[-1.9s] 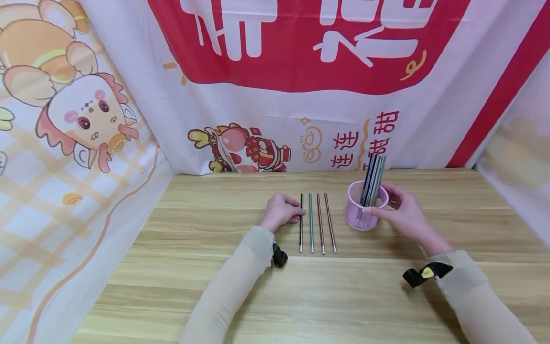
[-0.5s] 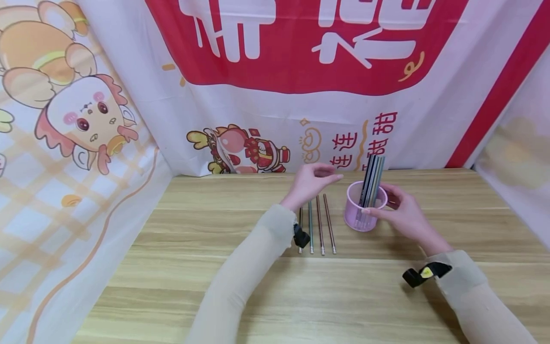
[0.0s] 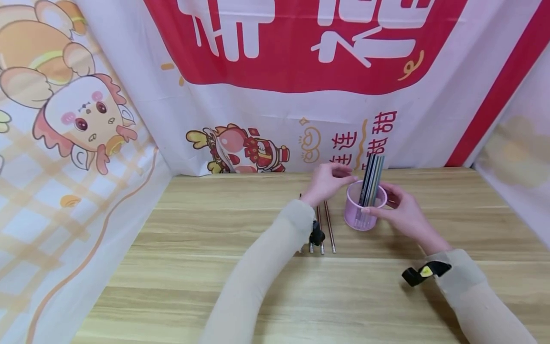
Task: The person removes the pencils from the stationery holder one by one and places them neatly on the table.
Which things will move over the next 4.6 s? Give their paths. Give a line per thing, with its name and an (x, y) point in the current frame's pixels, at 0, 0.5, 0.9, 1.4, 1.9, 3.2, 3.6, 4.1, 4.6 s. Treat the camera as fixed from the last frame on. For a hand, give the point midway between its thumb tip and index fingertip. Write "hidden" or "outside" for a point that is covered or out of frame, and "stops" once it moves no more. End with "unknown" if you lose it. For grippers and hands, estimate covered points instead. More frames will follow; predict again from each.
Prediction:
black pencil with silver end: hidden hidden hidden hidden (363, 181) (357, 167) (350, 161) (340, 161) (324, 159)
left hand: (351, 175) (359, 178) (362, 177) (363, 177) (360, 177) (354, 157) (346, 149) (335, 150) (319, 149)

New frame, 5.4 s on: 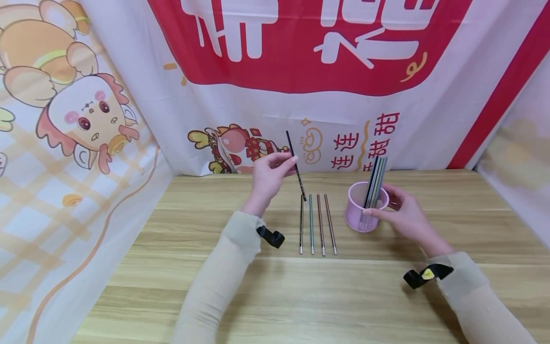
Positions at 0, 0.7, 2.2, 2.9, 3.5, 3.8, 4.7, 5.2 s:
black pencil with silver end: (297, 168) (288, 188) (290, 220) (290, 223) (289, 224) (289, 224) (292, 208) (292, 208)
left hand: (291, 157) (283, 172) (287, 204) (288, 206) (287, 206) (287, 204) (325, 174) (353, 169)

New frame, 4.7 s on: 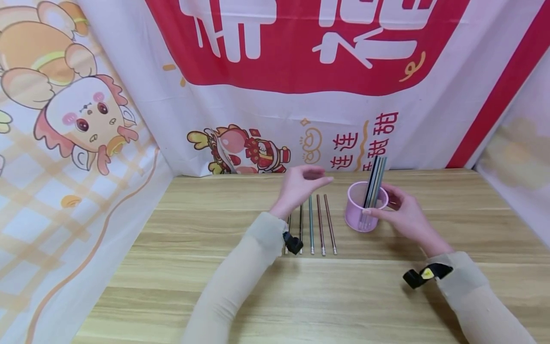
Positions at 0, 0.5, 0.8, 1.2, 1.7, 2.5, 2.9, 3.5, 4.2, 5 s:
black pencil with white lettering: hidden hidden hidden hidden hidden (366, 184) (359, 180) (347, 158) (316, 160) (279, 192)
left hand: (324, 174) (352, 169) (359, 169) (363, 178) (364, 179) (362, 180) (355, 171) (341, 149) (309, 149) (276, 180)

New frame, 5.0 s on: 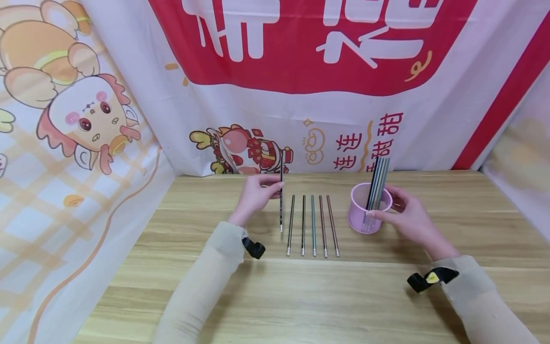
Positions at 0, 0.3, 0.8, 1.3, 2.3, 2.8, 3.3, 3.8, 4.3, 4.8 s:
black pencil with white lettering: (281, 193) (276, 205) (276, 220) (277, 223) (278, 225) (278, 225) (280, 220) stops
left hand: (278, 180) (274, 191) (274, 206) (276, 208) (277, 210) (277, 209) (286, 187) (323, 169) (351, 171) (363, 176)

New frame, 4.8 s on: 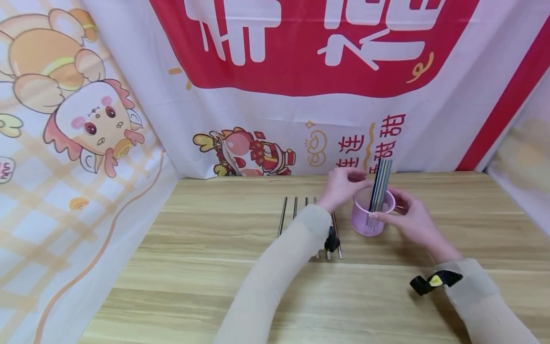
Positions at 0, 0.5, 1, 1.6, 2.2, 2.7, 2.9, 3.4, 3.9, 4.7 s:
dark navy pencil: hidden hidden hidden (370, 184) (370, 180) (369, 171) (367, 162) (340, 154) (301, 167) (273, 199)
left hand: (366, 178) (371, 182) (373, 184) (367, 179) (365, 173) (362, 161) (360, 152) (331, 144) (294, 155) (268, 186)

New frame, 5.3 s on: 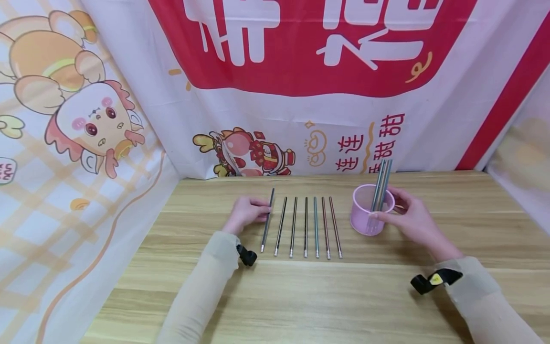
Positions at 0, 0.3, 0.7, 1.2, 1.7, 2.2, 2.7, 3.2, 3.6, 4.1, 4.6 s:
left hand: (267, 207) (267, 211) (267, 212) (268, 212) (267, 211) (274, 192) (314, 180) (342, 170) (358, 175) (368, 179) (373, 179)

